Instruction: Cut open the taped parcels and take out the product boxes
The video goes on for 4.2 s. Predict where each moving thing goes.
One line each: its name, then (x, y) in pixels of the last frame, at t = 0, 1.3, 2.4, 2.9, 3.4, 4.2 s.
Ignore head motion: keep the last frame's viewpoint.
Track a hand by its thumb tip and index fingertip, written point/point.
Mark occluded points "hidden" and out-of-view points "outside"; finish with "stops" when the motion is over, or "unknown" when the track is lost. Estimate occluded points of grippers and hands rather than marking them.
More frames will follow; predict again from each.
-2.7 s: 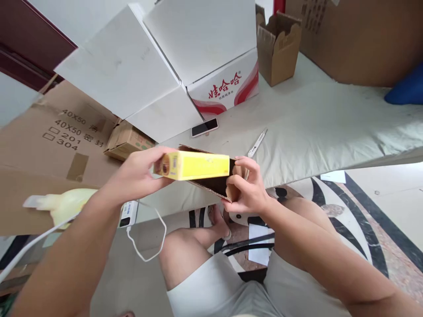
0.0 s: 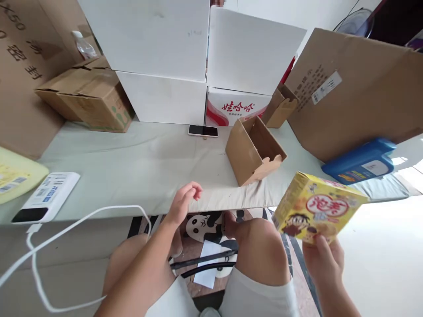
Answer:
yellow snack box: (319, 210) (277, 130) (273, 126) stops
open plain brown carton with tabbed flaps: (254, 150) (254, 150) (313, 144) (299, 143) hidden hidden
left hand: (196, 189)/(201, 195) (211, 174)/(205, 179) (214, 191)/(205, 196) (218, 189)/(208, 195) (216, 186)/(206, 192) (176, 185)/(167, 190)
right hand: (313, 228)/(307, 222) (269, 139)/(272, 134) (307, 170)/(323, 158) (304, 159)/(312, 145) unknown

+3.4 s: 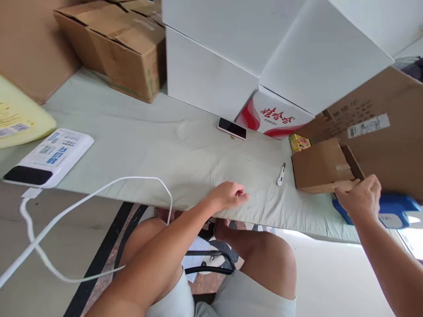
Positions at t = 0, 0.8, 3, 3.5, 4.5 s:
long brown carton with green print: (131, 53) (131, 53) (192, 160) (233, 181) (249, 186)
white utility knife: (281, 174) hidden (278, 178) outside (363, 214)
left hand: (249, 196)/(236, 199) (207, 182)/(198, 185) (225, 158)/(224, 146) (252, 183)/(249, 172) (279, 194)/(267, 180)

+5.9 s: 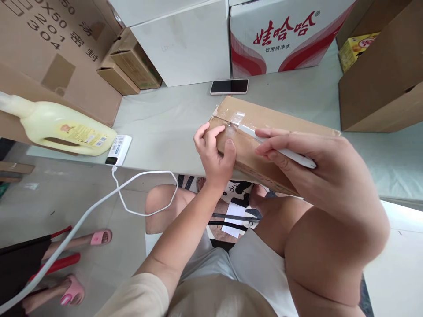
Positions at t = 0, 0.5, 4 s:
long brown carton with green print: (271, 143) (271, 143) (228, 131)
white utility knife: (274, 145) (296, 155) (303, 113)
right hand: (268, 151)/(254, 157) (289, 164)/(271, 162) (285, 137)/(241, 143)

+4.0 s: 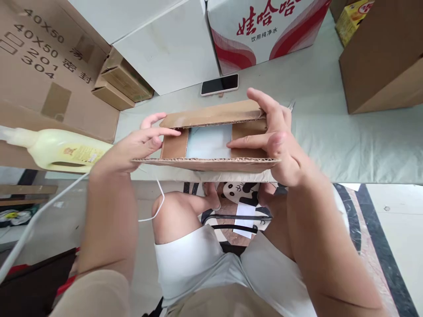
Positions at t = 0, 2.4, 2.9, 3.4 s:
long brown carton with green print: (210, 137) (192, 124) (194, 122) (200, 120)
right hand: (272, 138)/(230, 146) (241, 137)/(234, 153) (241, 134)/(233, 154) (244, 141)/(231, 153)

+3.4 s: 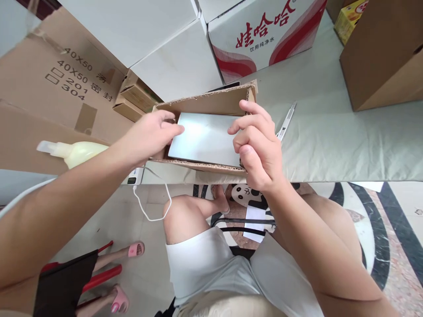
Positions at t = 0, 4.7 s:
long brown carton with green print: (202, 129) (149, 123)
right hand: (239, 144)/(230, 155) (281, 104)/(277, 95)

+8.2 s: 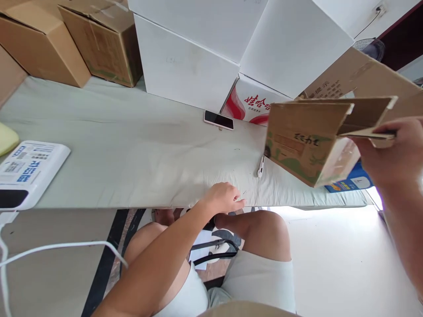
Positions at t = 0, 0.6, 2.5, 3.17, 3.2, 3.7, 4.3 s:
long brown carton with green print: (321, 141) (312, 152) (234, 122) (234, 122) (234, 122) hidden hidden
left hand: (242, 201)/(228, 203) (241, 201)/(230, 202) (247, 196)/(236, 200) (211, 166)/(194, 175) (209, 165)/(192, 174) (203, 152)/(188, 163) (164, 144)/(155, 159)
right hand: (342, 133)/(365, 137) (319, 172)/(336, 174) (272, 141)/(273, 138) (174, 113)/(169, 110) (162, 108)/(157, 105) (97, 53)/(93, 36) (102, 61)/(105, 54)

